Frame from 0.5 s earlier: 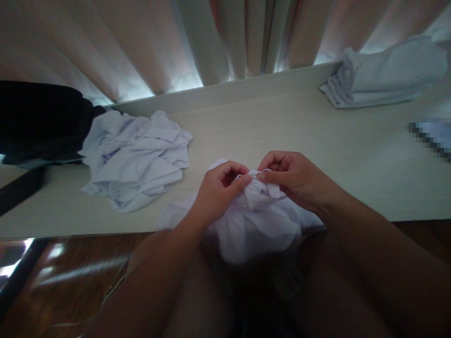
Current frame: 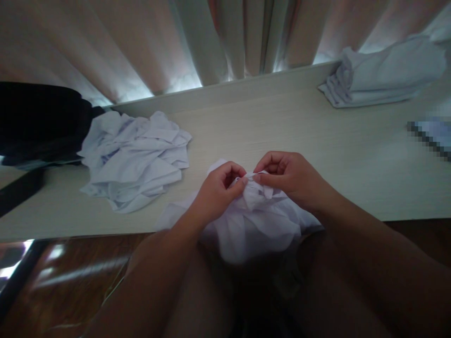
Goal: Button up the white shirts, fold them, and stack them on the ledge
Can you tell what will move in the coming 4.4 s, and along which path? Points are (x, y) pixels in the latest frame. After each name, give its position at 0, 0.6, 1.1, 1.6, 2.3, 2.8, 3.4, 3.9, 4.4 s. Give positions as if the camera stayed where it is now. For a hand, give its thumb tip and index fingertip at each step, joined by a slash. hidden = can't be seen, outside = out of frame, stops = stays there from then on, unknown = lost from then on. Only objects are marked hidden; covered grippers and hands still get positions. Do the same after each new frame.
right hand: (254, 177)/(257, 176) (252, 179)/(251, 177) (253, 180)/(249, 177) (255, 179)/(251, 176) (254, 178)/(253, 179) (254, 180)/(252, 180) (256, 179)/(256, 180) (260, 181)/(262, 181) (261, 184)/(260, 184)

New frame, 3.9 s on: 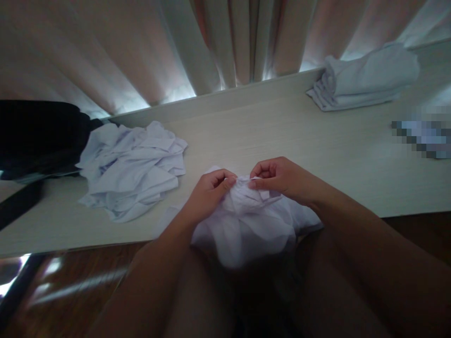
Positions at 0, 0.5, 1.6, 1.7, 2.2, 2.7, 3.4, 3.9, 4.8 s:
white button-up shirt: (248, 223) (247, 223) (249, 218) (250, 216) (246, 215) (243, 212) (244, 218) stops
left hand: (236, 177)/(237, 186) (235, 178)/(235, 189) (238, 188)/(233, 183) (233, 182)/(230, 184) (216, 169)/(216, 180) unknown
right hand: (250, 185)/(253, 185) (251, 188)/(251, 188) (261, 167)/(265, 173) (262, 160)/(264, 168) (254, 181)/(258, 178) (253, 174)/(263, 176) (240, 180)/(240, 180) (239, 183)/(239, 184) (238, 181)/(237, 180)

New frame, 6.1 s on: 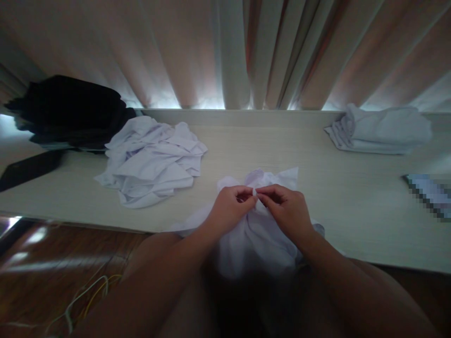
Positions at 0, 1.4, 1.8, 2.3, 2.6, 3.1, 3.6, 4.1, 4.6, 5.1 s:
left hand: (257, 197)/(259, 199) (255, 201)/(257, 204) (256, 201)/(257, 205) (254, 200)/(255, 204) (255, 196)/(255, 203) (256, 203)/(252, 205) (256, 197)/(252, 205) (255, 197)/(248, 201) (247, 184)/(244, 192) (229, 213)/(220, 215)
right hand: (258, 196)/(255, 192) (261, 196)/(265, 194) (261, 196)/(266, 195) (260, 198)/(262, 195) (259, 197)/(262, 195) (258, 198)/(262, 197) (258, 205)/(261, 210) (263, 212)/(274, 216) (264, 217)/(271, 213) (277, 207)/(287, 211)

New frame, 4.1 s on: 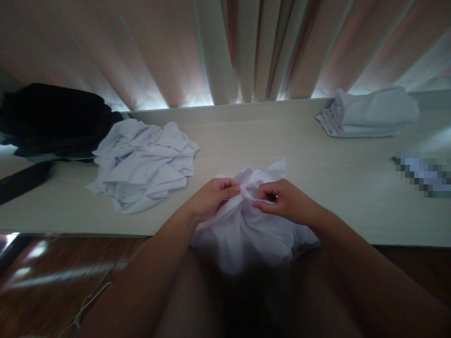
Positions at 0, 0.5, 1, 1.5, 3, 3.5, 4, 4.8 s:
left hand: (245, 191)/(240, 195) (237, 179)/(235, 187) (223, 210)/(214, 212) (218, 173)/(214, 180) (246, 187)/(243, 169) (254, 190)/(250, 179) (250, 191)/(251, 184) (250, 190)/(249, 183)
right hand: (255, 205)/(266, 208) (257, 210)/(264, 205) (269, 199)/(280, 202) (277, 182)/(279, 187) (252, 189)/(248, 179) (258, 188)/(259, 182) stops

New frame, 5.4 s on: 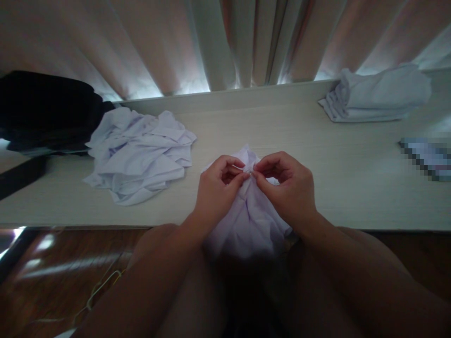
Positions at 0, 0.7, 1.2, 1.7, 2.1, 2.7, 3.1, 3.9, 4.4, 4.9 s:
left hand: (247, 175)/(243, 169) (248, 177)/(242, 169) (249, 176)/(240, 172) (248, 173)/(250, 175) (246, 172)/(253, 178) (250, 181)/(255, 183) (255, 183)/(258, 185) (252, 184)/(256, 187) (256, 187)/(258, 189) (258, 184)/(258, 188)
right hand: (257, 174)/(258, 171) (255, 176)/(256, 172) (254, 176)/(250, 174) (253, 173)/(251, 171) (249, 175)/(248, 173) (250, 180)/(250, 177) (252, 180)/(253, 176) (255, 179)/(256, 176) (259, 185)/(260, 179) (259, 180)/(261, 176)

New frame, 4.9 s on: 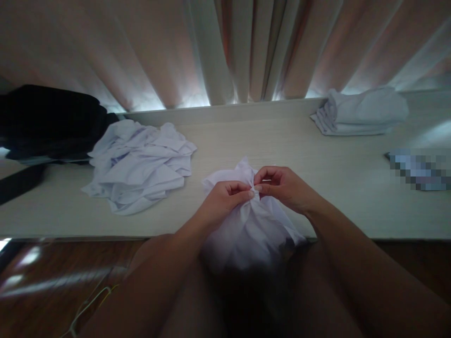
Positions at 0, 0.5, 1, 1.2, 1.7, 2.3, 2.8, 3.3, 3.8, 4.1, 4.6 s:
left hand: (256, 194)/(255, 198) (246, 187)/(242, 182) (241, 184)/(239, 179) (241, 185)/(238, 178) (239, 181)/(235, 178) (237, 212)/(221, 216) (232, 224)/(223, 222) (218, 165)/(222, 172) (247, 182)/(248, 177) (244, 182)/(240, 187) (243, 186)/(244, 187)
right hand: (256, 190)/(258, 187) (246, 201)/(264, 202) (256, 198)/(272, 201) (254, 198)/(269, 200) (257, 212)/(262, 207) (262, 205)/(269, 205) (274, 216)/(282, 216) (259, 178)/(262, 181) (251, 179)/(252, 181) (249, 180)/(251, 182) (247, 187)/(250, 188)

